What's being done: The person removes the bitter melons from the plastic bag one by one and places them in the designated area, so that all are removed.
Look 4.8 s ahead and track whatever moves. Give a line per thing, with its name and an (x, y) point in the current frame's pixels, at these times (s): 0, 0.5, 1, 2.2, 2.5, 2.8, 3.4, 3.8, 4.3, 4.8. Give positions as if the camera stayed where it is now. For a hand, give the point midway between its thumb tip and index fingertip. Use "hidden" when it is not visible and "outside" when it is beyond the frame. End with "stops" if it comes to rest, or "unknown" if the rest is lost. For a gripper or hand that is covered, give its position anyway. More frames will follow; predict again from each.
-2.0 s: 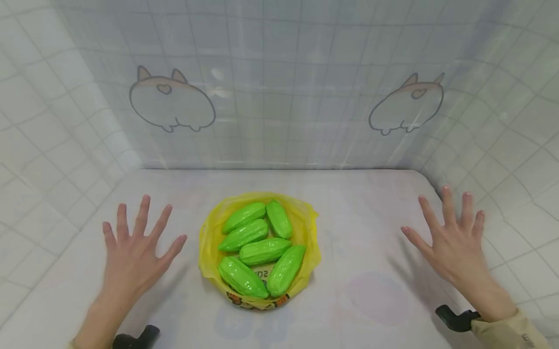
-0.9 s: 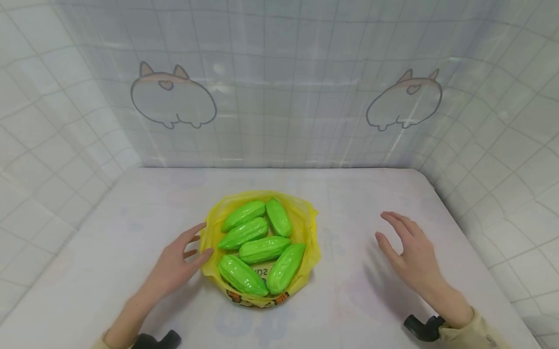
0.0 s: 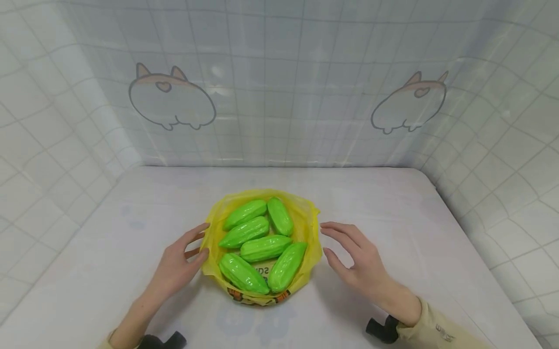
green bitter melon: (286, 267) (286, 267) (284, 268) (284, 266) (284, 266) (284, 266) (286, 265) (292, 259) (309, 249) (319, 242)
right hand: (317, 241) (283, 263) (285, 255) (288, 258) (288, 259) (288, 259) (293, 259) (300, 255) (317, 246) (328, 242)

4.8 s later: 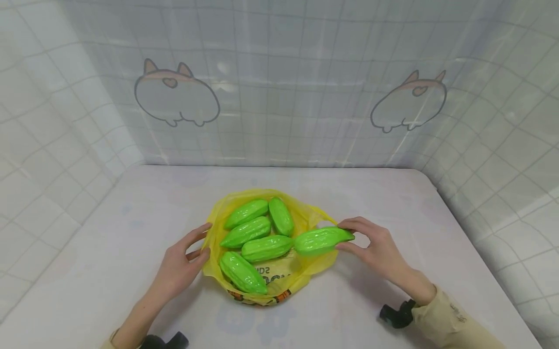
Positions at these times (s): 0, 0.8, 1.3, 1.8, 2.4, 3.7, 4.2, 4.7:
green bitter melon: (321, 240) (341, 226) (352, 221) (360, 217) stops
right hand: (330, 241) (353, 229) (363, 225) (371, 221) (375, 218) stops

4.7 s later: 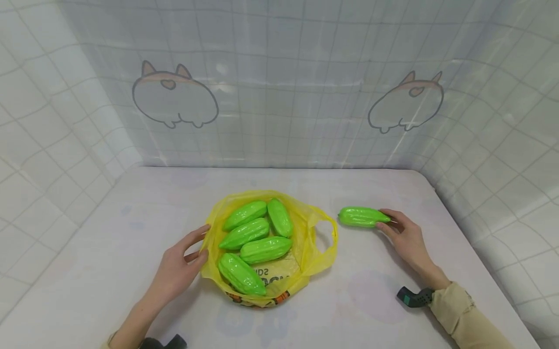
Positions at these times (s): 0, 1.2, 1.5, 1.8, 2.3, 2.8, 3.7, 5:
right hand: (374, 218) (383, 213) (384, 210) (379, 213) (366, 217) (355, 220) (338, 230) (303, 240)

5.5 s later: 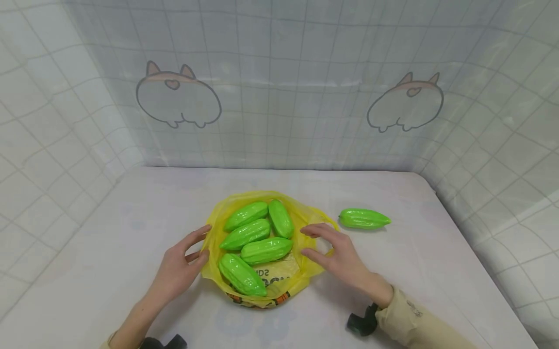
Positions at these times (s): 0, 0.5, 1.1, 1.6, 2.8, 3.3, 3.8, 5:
green bitter melon: (266, 250) (266, 250) (266, 249) (264, 252) (265, 254) (268, 253) (275, 249) (310, 242)
right hand: (295, 244) (283, 249) (278, 250) (277, 253) (275, 256) (278, 255) (285, 253) (324, 247)

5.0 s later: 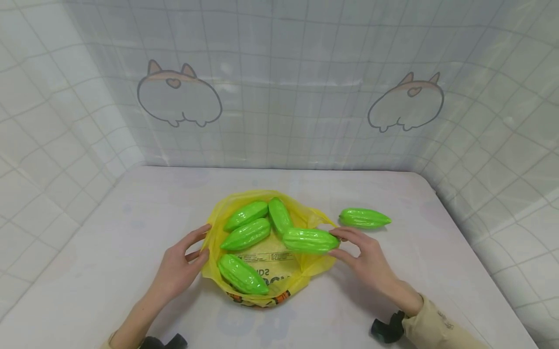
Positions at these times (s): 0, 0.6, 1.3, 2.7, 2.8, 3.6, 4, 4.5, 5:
green bitter melon: (310, 241) (330, 237) (345, 236) (363, 234) stops
right hand: (324, 246) (344, 243) (360, 241) (376, 240) stops

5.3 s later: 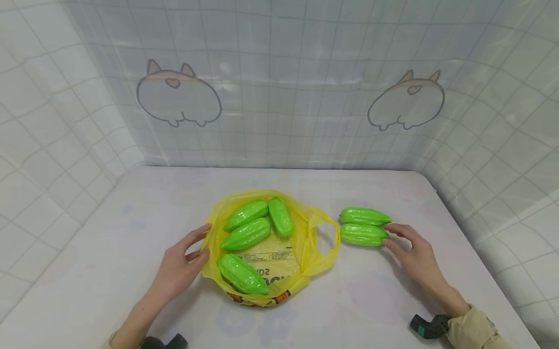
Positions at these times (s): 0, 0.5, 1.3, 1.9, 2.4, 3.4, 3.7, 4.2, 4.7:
right hand: (380, 236) (374, 236) (352, 239) (334, 242) (320, 248) (287, 261) (277, 266) (260, 275) (246, 284)

